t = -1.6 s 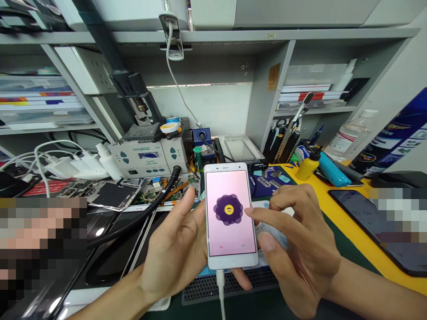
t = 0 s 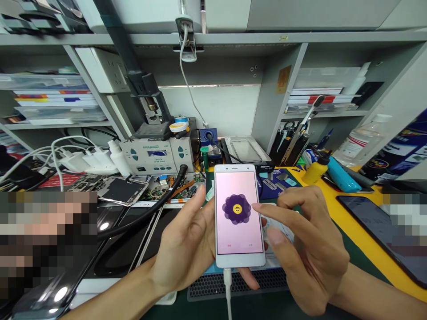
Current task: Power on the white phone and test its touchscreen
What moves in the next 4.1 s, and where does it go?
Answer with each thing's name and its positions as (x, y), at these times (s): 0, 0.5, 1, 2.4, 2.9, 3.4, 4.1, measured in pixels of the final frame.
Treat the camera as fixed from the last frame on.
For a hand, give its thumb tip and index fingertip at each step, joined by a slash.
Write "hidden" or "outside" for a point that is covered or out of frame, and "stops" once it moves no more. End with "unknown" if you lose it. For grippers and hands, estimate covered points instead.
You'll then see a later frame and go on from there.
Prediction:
right hand: (281, 234)/(261, 208) (266, 241)/(247, 211) (268, 243)/(250, 209) (260, 240)/(242, 205) (267, 241)/(248, 207) (270, 239)/(250, 209) (271, 243)/(248, 218)

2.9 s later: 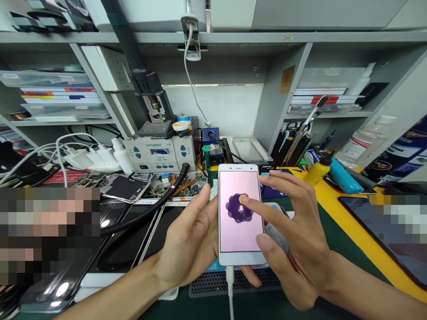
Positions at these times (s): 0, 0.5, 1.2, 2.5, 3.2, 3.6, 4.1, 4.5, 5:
right hand: (269, 239)/(251, 205) (273, 237)/(253, 207) (273, 241)/(250, 216) (269, 247)/(248, 208) (283, 236)/(263, 219) (281, 240)/(257, 232) (285, 240)/(256, 220) (286, 237)/(259, 221) (282, 240)/(251, 220)

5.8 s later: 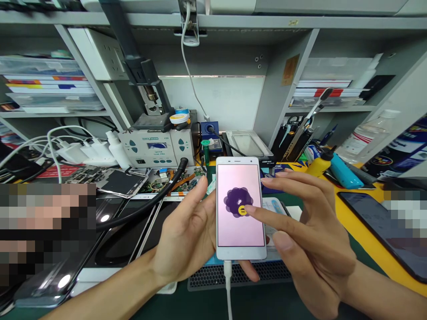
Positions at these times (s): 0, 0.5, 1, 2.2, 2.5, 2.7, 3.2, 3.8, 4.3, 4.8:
right hand: (285, 234)/(254, 214) (288, 229)/(259, 213) (289, 231)/(256, 211) (291, 228)/(260, 208) (285, 231)/(254, 215) (288, 231)/(256, 213) (288, 231)/(255, 213) (291, 228)/(259, 209) (289, 231)/(256, 214) (290, 231)/(258, 213)

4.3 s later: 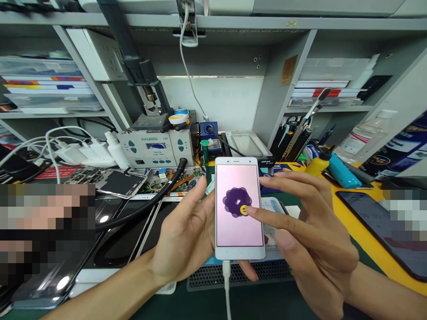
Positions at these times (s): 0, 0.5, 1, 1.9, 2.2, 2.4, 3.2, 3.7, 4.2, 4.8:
left hand: (206, 180)/(250, 176) (205, 179)/(252, 177) (205, 179)/(253, 177) (205, 179)/(254, 180) (205, 179)/(253, 177) (205, 180)/(252, 178) (205, 180)/(253, 178) (206, 179)/(256, 180) (206, 180)/(253, 180) (206, 180)/(257, 183)
right hand: (287, 231)/(255, 214) (288, 230)/(256, 213) (291, 224)/(258, 203) (291, 225)/(258, 205) (288, 229)/(255, 209) (289, 230)/(256, 209) (288, 225)/(256, 205) (294, 220)/(261, 199) (292, 222)/(259, 201) (288, 220)/(259, 193)

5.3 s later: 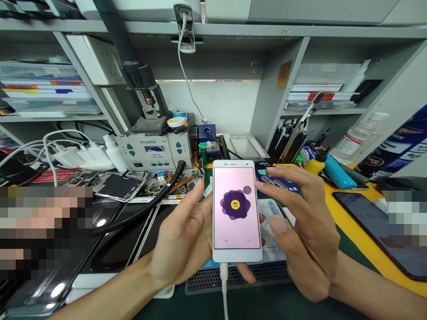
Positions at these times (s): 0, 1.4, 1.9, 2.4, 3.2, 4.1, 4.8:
left hand: (204, 183)/(259, 192) (204, 183)/(260, 194) (204, 183)/(261, 196) (204, 182)/(260, 196) (205, 181)/(245, 177) (203, 181)/(256, 184) (201, 184)/(264, 198)
right hand: (280, 220)/(260, 188) (273, 220)/(257, 187) (274, 219)/(256, 187) (276, 222)/(259, 188) (277, 228)/(254, 192) (281, 224)/(262, 194) (287, 227)/(270, 200)

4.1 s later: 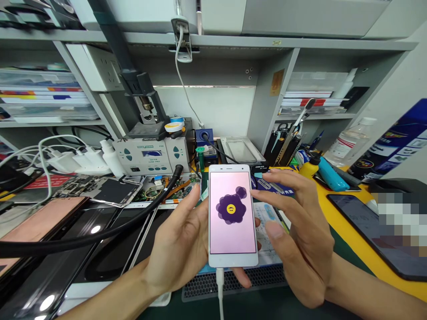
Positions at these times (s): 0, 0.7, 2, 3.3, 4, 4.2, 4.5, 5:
left hand: (199, 186)/(251, 188) (197, 189)/(258, 202) (196, 189)/(248, 184) (198, 190)/(253, 192) (199, 188)/(262, 208) stops
right hand: (275, 227)/(257, 198) (281, 230)/(264, 204) (282, 227)/(263, 202) (279, 231)/(254, 203) (279, 228)/(261, 201) (279, 228)/(261, 205) stops

